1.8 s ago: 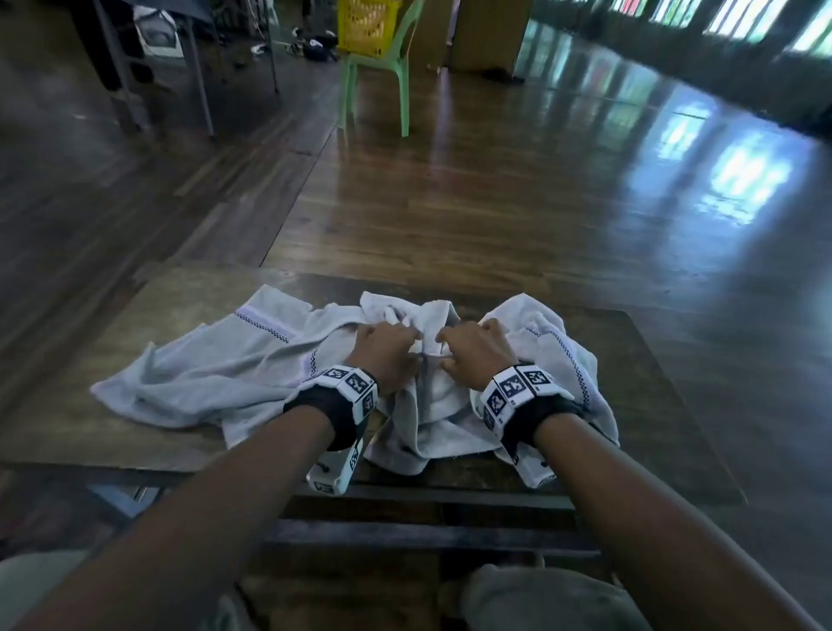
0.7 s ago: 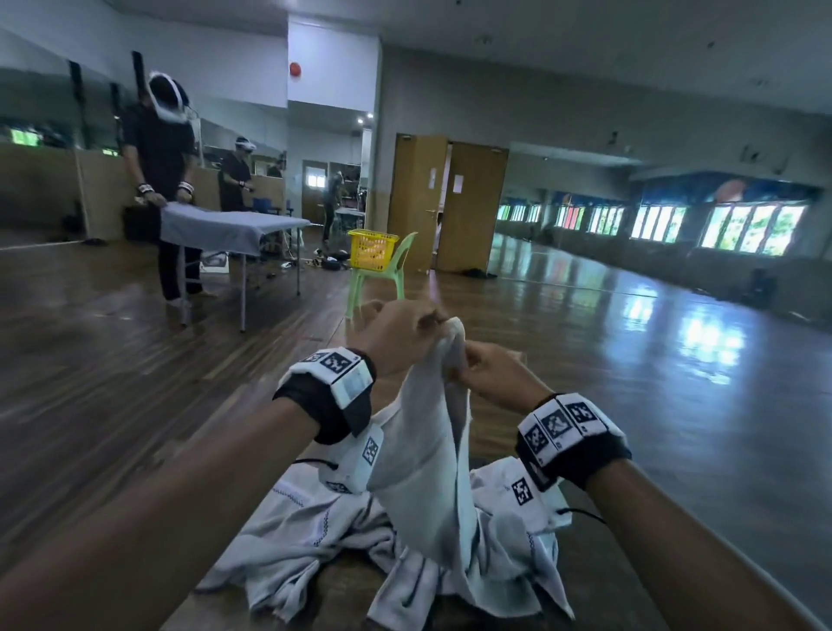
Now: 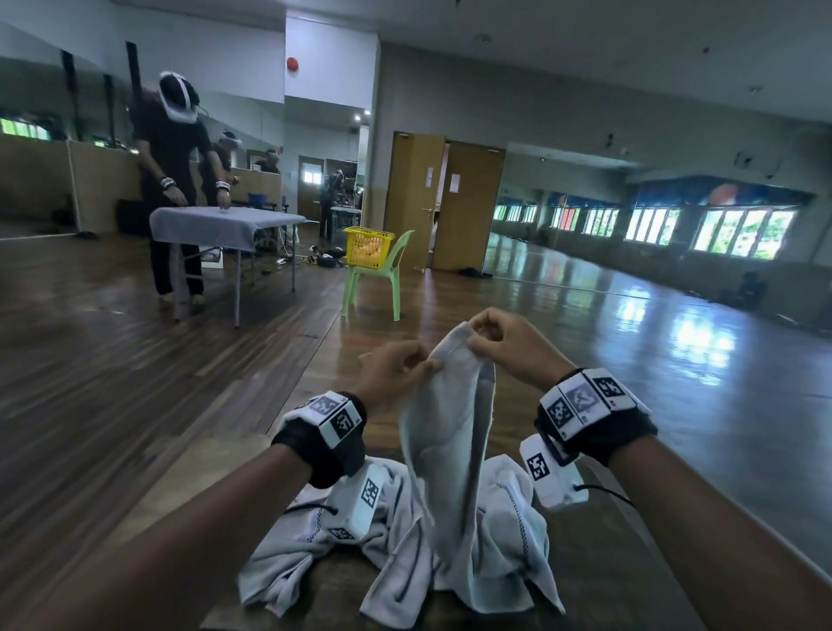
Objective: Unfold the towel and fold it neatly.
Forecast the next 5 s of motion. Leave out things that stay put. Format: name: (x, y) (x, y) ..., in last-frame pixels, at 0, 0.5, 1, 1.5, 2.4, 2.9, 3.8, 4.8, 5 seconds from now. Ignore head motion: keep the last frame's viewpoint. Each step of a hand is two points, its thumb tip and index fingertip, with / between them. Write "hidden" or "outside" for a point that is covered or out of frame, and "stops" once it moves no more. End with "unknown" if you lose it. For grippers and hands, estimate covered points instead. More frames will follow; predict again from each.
light grey towel with checkered stripe: (449, 462) (456, 429) (474, 394) (468, 351) (388, 427) (373, 546) (377, 529) stops
left hand: (443, 359)/(429, 372) (412, 404)/(380, 412) (359, 282)/(363, 290) (336, 67)/(333, 66) (288, 231)/(290, 232) (267, 513)/(263, 517) (286, 582)/(287, 592) (277, 620)/(282, 621) (282, 611)/(285, 616)
right hand: (461, 338)/(463, 338) (503, 284)/(502, 289) (598, 247)/(595, 246) (687, 97)/(682, 93) (504, 250)/(501, 244) (482, 507)/(473, 504) (466, 592)/(458, 591) outside/(469, 617) (478, 626)/(469, 612)

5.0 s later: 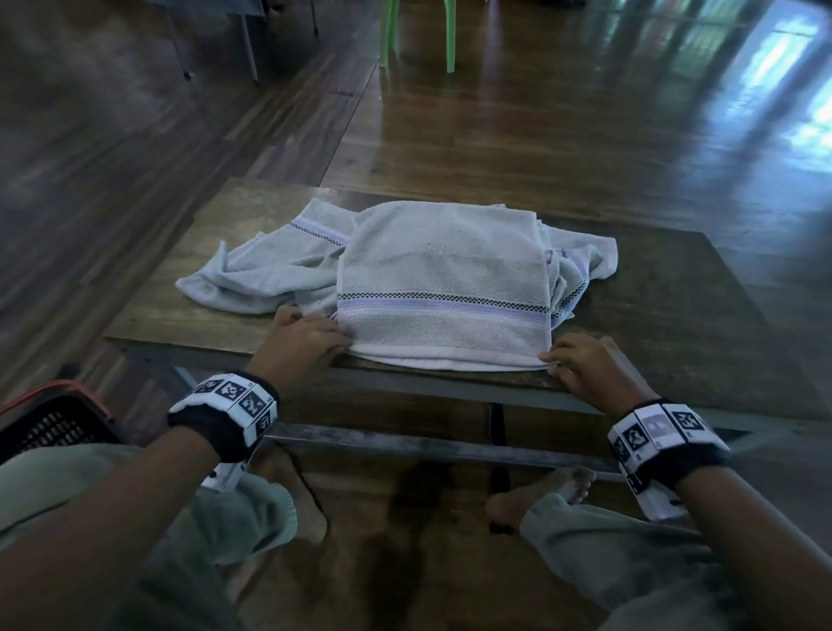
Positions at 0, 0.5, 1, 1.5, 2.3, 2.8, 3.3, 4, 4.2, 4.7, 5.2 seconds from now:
light grey towel with checkered stripe: (443, 282) (444, 285) (444, 278) (476, 108) (497, 149) (486, 268) (450, 267) (438, 318) (440, 316) (443, 319) (441, 324)
left hand: (342, 346)/(347, 351) (345, 375)/(344, 354) (338, 343)/(338, 341) (280, 16)/(271, 10) outside (266, 27)/(280, 34) (327, 163)/(329, 160) (329, 352)/(329, 355) (335, 346)/(335, 348) (341, 380)/(342, 364) (333, 358)/(332, 355)
right hand: (553, 373)/(543, 361) (551, 372)/(540, 357) (555, 360)/(553, 354) (717, 47)/(704, 37) outside (791, 94)/(775, 92) (601, 189)/(593, 185) (552, 374)/(546, 368) (555, 354)/(547, 356) (555, 380)/(549, 358) (555, 383)/(551, 369)

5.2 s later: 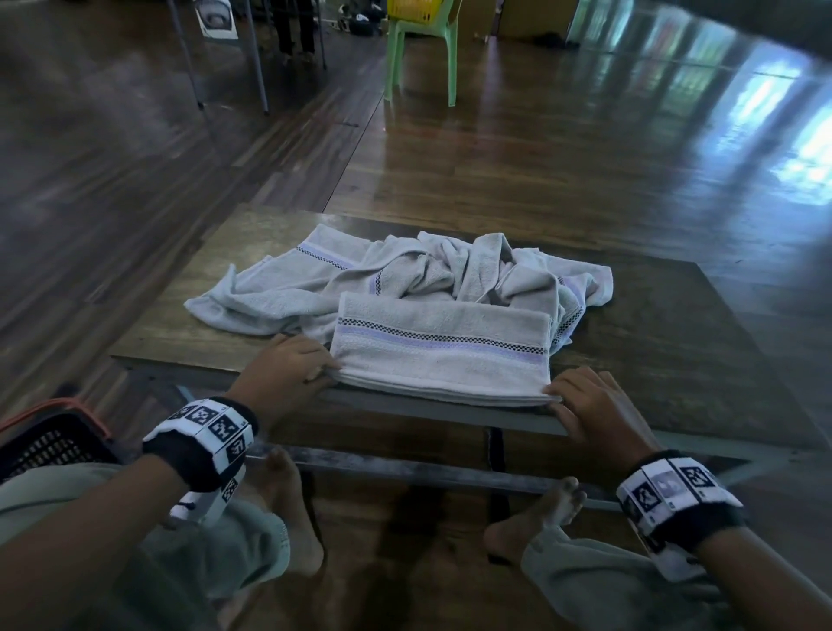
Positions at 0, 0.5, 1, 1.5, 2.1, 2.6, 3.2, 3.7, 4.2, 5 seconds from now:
light grey towel with checkered stripe: (442, 349) (466, 358) (442, 368) (440, 373) (441, 374) (437, 365) (417, 345) (419, 346) (425, 341) (365, 326)
left hand: (336, 380)/(335, 377) (336, 296)/(338, 295) (363, 300)/(364, 295) (401, 320)/(402, 321) (390, 313)/(392, 313) (354, 293)/(356, 296) (516, 413)/(508, 398) (528, 426)/(523, 410) (506, 388)/(510, 385) (326, 345)/(321, 348)
right hand: (553, 409)/(549, 395) (610, 321)/(601, 310) (543, 329)/(547, 322) (497, 322)/(494, 325) (504, 325)/(502, 325) (539, 334)/(540, 335) (531, 324)/(521, 322) (531, 329)/(525, 322) (535, 321)/(527, 327) (380, 265)/(372, 262)

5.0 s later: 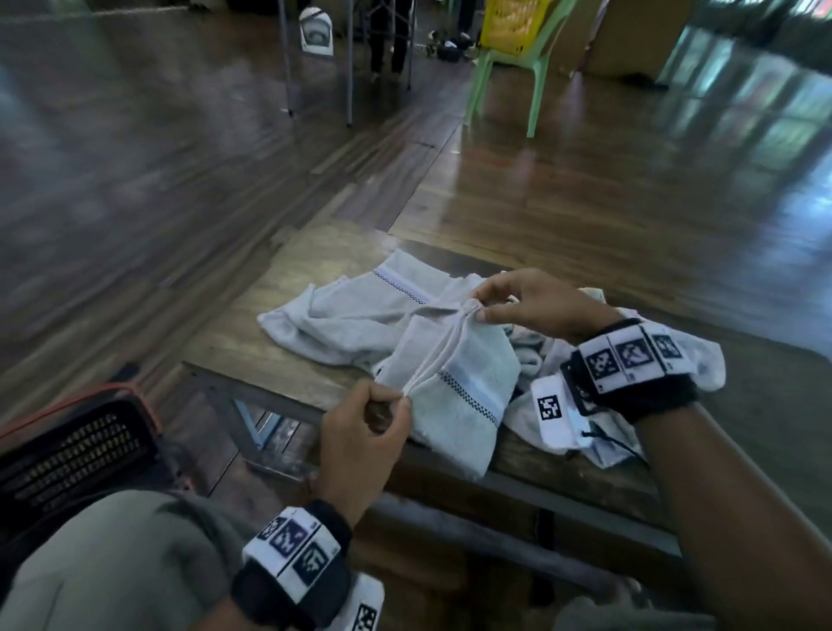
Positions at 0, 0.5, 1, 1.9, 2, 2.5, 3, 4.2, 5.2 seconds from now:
light grey towel with checkered stripe: (452, 384) (436, 388) (439, 398) (544, 416) (553, 448) (542, 457) (542, 456) (540, 448) (541, 447)
left hand: (406, 399)/(400, 402) (375, 387)/(371, 388) (391, 397)/(373, 405) (500, 346)/(500, 336) (515, 367)/(513, 360) (519, 394)/(523, 391) (517, 391)/(513, 388) (511, 360)/(515, 361) (516, 407)/(502, 372)
right hand: (479, 317)/(469, 311) (426, 315)/(424, 317) (421, 332)/(417, 329) (622, 378)/(624, 365) (624, 405)/(621, 395) (602, 418)/(605, 409) (598, 420)/(601, 414) (596, 423)/(590, 409) (609, 436)/(613, 408)

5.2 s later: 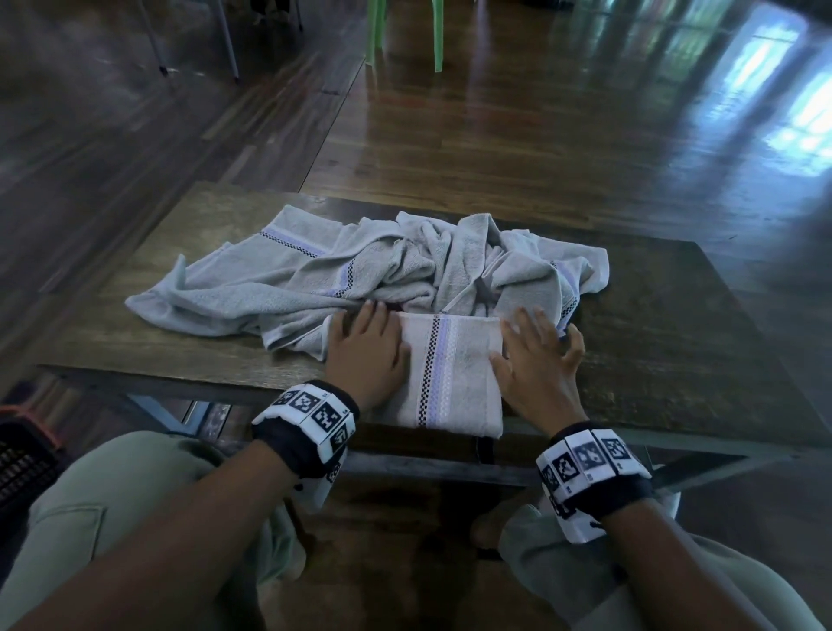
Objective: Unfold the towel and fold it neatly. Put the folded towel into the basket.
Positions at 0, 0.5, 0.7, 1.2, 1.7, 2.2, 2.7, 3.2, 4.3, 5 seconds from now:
light grey towel with checkered stripe: (439, 372) (439, 373) (441, 373) (448, 371) (440, 307) (141, 299) outside outside (44, 536) (47, 536)
left hand: (409, 339)/(396, 309) (399, 351)/(377, 357) (398, 349)/(384, 361) (406, 346)/(393, 337) (338, 263)/(335, 238) outside unknown
right hand: (496, 348)/(503, 323) (488, 357)/(500, 380) (483, 361)/(511, 379) (499, 363)/(494, 375) (560, 293)/(546, 305) (258, 222)/(236, 218) outside outside (54, 495)/(55, 501) (32, 522)/(37, 497)

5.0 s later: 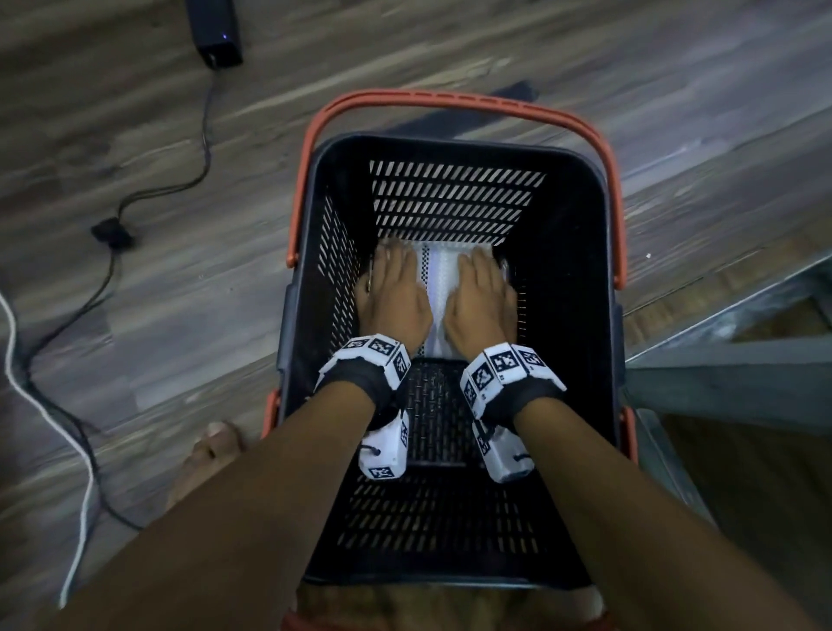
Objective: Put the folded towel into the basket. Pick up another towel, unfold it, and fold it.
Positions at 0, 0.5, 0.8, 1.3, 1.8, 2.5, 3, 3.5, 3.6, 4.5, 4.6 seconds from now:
left hand: (414, 281)/(407, 239) (429, 288)/(412, 245) (439, 329)/(414, 323) unknown
right hand: (456, 285)/(467, 253) (450, 293)/(467, 255) (476, 333)/(477, 316) unknown

